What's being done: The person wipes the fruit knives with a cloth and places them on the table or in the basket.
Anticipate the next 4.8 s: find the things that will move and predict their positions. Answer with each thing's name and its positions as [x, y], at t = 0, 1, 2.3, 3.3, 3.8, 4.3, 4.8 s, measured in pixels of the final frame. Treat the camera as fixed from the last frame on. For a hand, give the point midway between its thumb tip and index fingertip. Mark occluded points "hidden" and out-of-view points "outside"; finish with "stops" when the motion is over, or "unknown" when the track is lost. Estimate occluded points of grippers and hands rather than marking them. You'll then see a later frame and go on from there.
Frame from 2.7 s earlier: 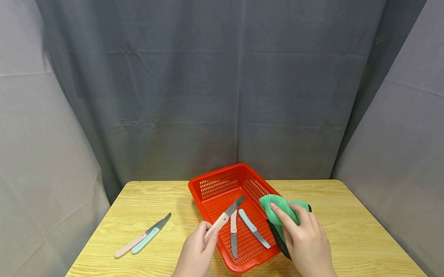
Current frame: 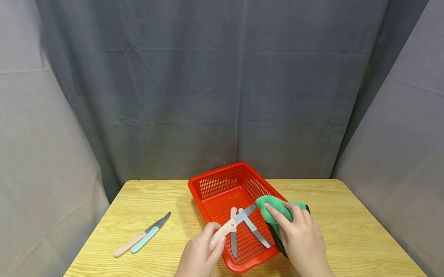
green cleaning cloth with dark edge: [277, 215] [258, 226] [278, 216] [261, 223] [270, 219] [277, 216] [282, 214]
right hand: [277, 213] [257, 228] [278, 215] [263, 224] [271, 217] [277, 214] [282, 212]

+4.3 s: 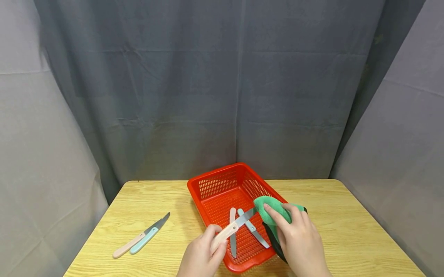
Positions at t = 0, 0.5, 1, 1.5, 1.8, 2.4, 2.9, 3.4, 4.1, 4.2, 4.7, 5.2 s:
pink-handled fruit knife: [235, 225] [232, 222] [223, 207] [229, 210] [236, 212] [238, 232] [234, 234] [223, 232] stops
left hand: [232, 234] [229, 231] [221, 217] [225, 214] [232, 213] [236, 224] [234, 225] [233, 218] [204, 204] [196, 204] [165, 228] [156, 238]

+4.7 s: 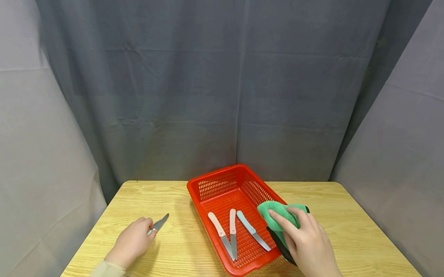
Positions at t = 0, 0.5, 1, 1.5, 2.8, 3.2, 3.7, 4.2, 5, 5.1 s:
green cleaning cloth with dark edge: [278, 219] [278, 220] [279, 222] [281, 222] [279, 224] [273, 228] [267, 230] [262, 232] stops
light-blue-handled fruit knife: [151, 232] [151, 232] [152, 232] [157, 234] [190, 221] [206, 230] [223, 234] [234, 238] stops
left hand: [164, 229] [154, 239] [151, 241] [154, 240] [184, 231] [197, 236] [211, 242] [221, 242] [225, 240] [225, 240]
right hand: [281, 218] [280, 220] [281, 221] [283, 220] [283, 223] [276, 228] [268, 230] [263, 233] [258, 233] [258, 232]

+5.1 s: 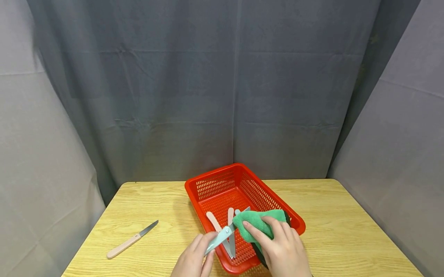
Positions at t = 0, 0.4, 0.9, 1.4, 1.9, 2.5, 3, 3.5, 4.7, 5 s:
green cleaning cloth with dark edge: [257, 228] [263, 223] [274, 216] [260, 224] [252, 230] [253, 229] [268, 223] [276, 219] [256, 228] [254, 231]
right hand: [255, 230] [263, 225] [275, 216] [260, 225] [252, 233] [253, 232] [269, 224] [277, 220] [256, 230] [250, 231]

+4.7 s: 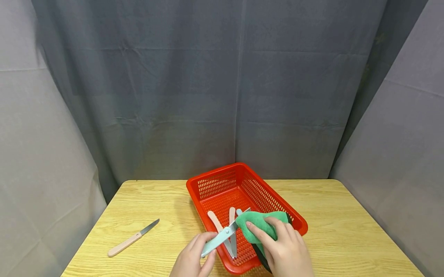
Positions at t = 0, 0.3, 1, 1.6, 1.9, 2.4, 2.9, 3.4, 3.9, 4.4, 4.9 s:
green cleaning cloth with dark edge: [259, 229] [256, 231] [264, 225] [273, 219] [261, 226] [259, 226] [272, 218] [282, 215] [282, 216] [280, 217] [277, 218]
right hand: [259, 230] [252, 231] [261, 224] [273, 219] [261, 229] [258, 228] [274, 222] [282, 215] [283, 218] [282, 220] [279, 221]

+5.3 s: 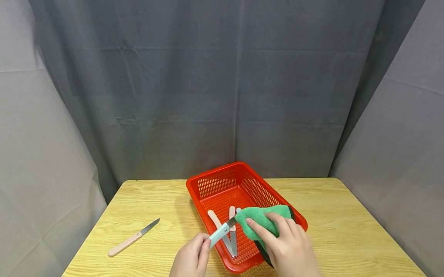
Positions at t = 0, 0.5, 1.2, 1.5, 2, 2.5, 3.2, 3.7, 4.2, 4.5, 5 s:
green cleaning cloth with dark edge: [260, 224] [251, 229] [261, 222] [269, 217] [267, 224] [253, 230] [258, 226] [268, 219] [266, 224] [256, 230] [255, 229]
right hand: [259, 226] [251, 231] [263, 225] [271, 219] [267, 225] [254, 234] [255, 227] [269, 221] [266, 225] [255, 233] [254, 231]

